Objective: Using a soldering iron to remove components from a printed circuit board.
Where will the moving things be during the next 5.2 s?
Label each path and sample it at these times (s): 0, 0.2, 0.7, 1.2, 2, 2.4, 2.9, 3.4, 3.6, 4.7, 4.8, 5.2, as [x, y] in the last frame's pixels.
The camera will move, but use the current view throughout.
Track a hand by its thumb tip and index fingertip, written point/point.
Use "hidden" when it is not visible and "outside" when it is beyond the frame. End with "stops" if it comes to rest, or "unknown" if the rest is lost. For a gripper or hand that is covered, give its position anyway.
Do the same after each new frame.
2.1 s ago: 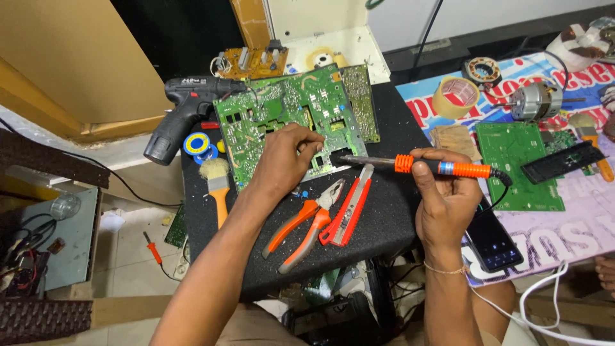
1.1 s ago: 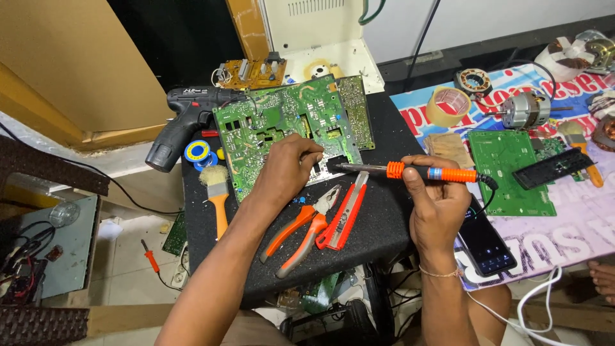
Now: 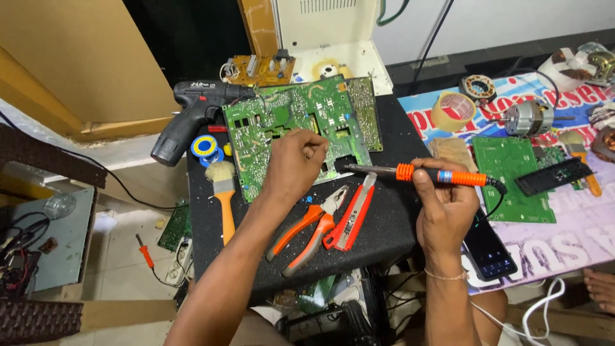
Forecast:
left hand: [321, 147]/[325, 143] [319, 142]/[322, 137] [282, 128]/[284, 124] [273, 129]/[274, 126] [279, 135]/[284, 130] [282, 134]/[286, 132] [291, 141]/[292, 141] [291, 145]/[292, 146] stops

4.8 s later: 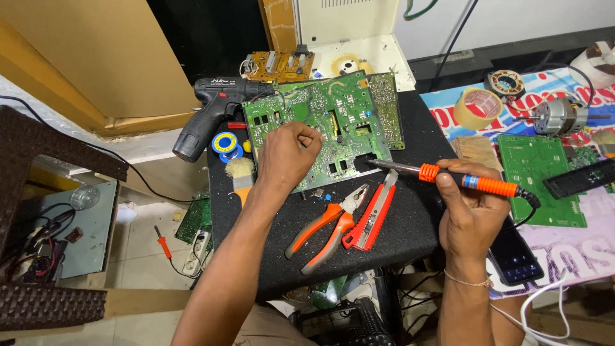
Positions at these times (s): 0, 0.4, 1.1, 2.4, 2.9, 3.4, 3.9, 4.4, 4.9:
left hand: [313, 142]/[313, 145] [316, 142]/[314, 146] [316, 143]/[314, 145] [314, 145]/[317, 144] [305, 129]/[309, 127] [317, 130]/[316, 119] [302, 129]/[302, 114] [298, 125]/[301, 117] [299, 121]/[298, 116]

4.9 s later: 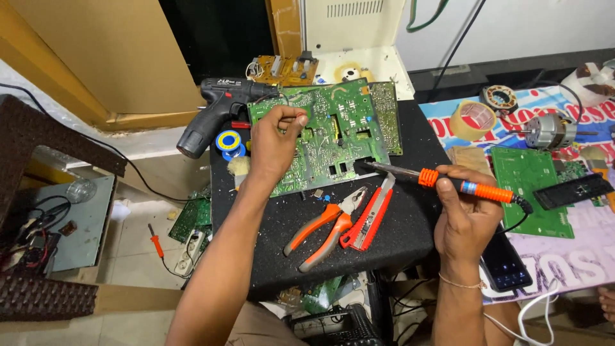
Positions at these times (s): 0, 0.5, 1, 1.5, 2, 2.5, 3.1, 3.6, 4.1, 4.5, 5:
orange-handled soldering iron with blue label: [430, 178] [431, 180] [431, 179] [431, 177] [431, 179] [431, 178] [433, 178] [433, 173] [437, 109] [414, 77] [412, 75]
left hand: [304, 122]/[303, 117] [301, 118]/[304, 117] [295, 115]/[304, 123] [294, 111]/[304, 120] [296, 116]/[306, 118] [302, 115]/[308, 108] [337, 93]/[339, 84] [338, 94]/[342, 87] stops
right hand: [440, 184]/[457, 176] [441, 180]/[453, 180] [441, 178]/[453, 178] [440, 177]/[454, 177] [440, 179]/[453, 178] [440, 178]/[453, 176] [442, 177]/[454, 175] [449, 174]/[457, 171] [458, 103]/[464, 104] [429, 63]/[436, 66] [446, 45]/[434, 59]

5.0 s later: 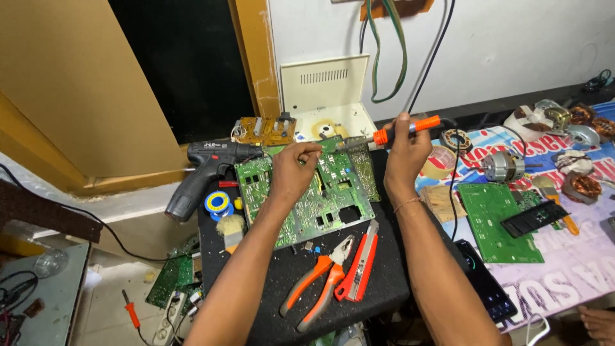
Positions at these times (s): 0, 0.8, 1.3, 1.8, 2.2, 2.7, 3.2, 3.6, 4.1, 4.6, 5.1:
orange-handled soldering iron with blue label: [382, 136] [390, 138] [390, 136] [394, 135] [395, 145] [393, 147] stops
left hand: [316, 156]/[320, 150] [317, 156]/[320, 151] [320, 159]/[321, 154] [323, 164]/[325, 161] [325, 166]/[328, 163] [328, 167]/[328, 167] [327, 164]/[328, 165] [329, 165]/[327, 166] [328, 169]/[328, 171] stops
right hand: [407, 114]/[399, 124] [407, 123]/[405, 131] [401, 128]/[405, 129] [410, 125]/[409, 131] [417, 123]/[412, 133] [410, 126]/[408, 133] stops

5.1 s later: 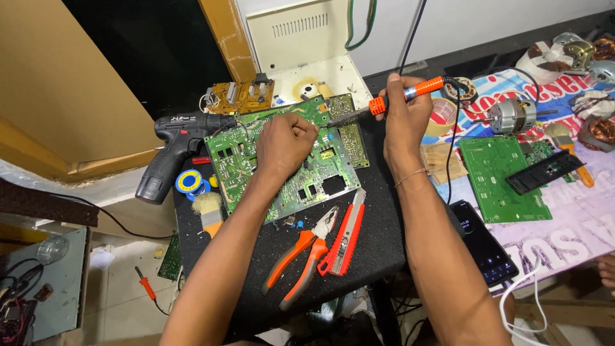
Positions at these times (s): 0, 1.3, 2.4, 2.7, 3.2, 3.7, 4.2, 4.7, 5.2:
right hand: [395, 76]/[395, 83] [388, 76]/[393, 83] [384, 79]/[388, 85] [382, 79]/[384, 86] [382, 79]/[386, 87] [385, 77]/[390, 87] [384, 73]/[389, 85] [386, 77]/[387, 88] [391, 79]/[385, 88]

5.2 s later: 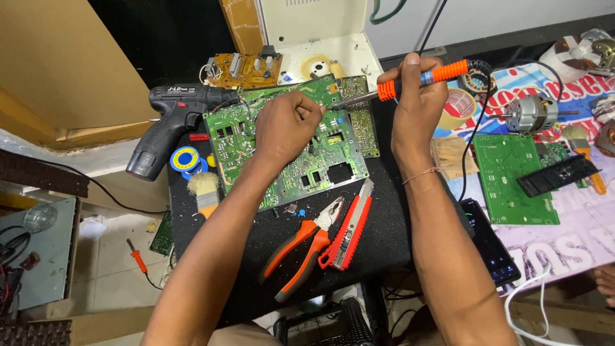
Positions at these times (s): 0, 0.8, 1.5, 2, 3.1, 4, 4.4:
left hand: [317, 111]/[312, 122] [316, 116]/[311, 124] [316, 119]/[311, 126] [317, 121]/[313, 128] [321, 123]/[317, 128] [321, 118]/[317, 125] [335, 131]/[321, 128]

